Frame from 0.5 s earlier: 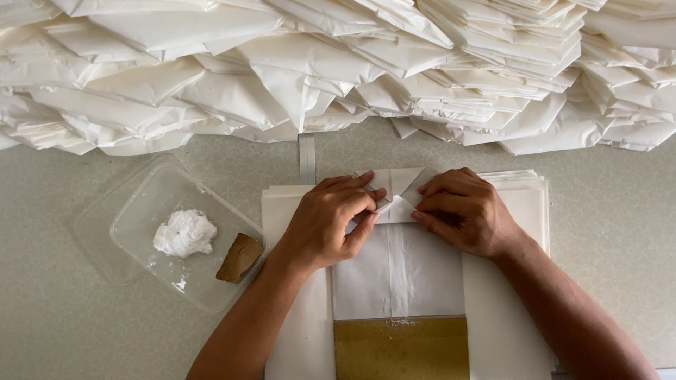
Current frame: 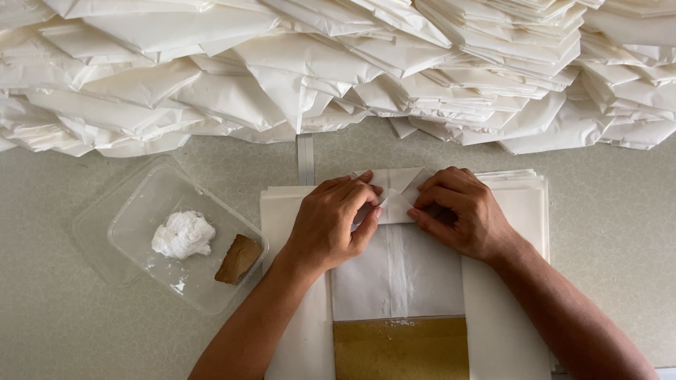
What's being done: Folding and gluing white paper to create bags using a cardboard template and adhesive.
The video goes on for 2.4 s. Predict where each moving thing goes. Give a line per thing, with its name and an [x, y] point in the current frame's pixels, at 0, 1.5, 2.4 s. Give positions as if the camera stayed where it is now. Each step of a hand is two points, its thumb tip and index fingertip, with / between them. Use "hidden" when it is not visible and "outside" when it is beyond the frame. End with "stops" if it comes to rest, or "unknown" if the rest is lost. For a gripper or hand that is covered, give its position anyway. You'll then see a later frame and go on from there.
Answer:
left hand: [380, 212]/[376, 206] [383, 202]/[385, 196] [375, 198]/[378, 195]
right hand: [411, 209]/[420, 210] [407, 207]/[421, 205] [410, 204]/[390, 194]

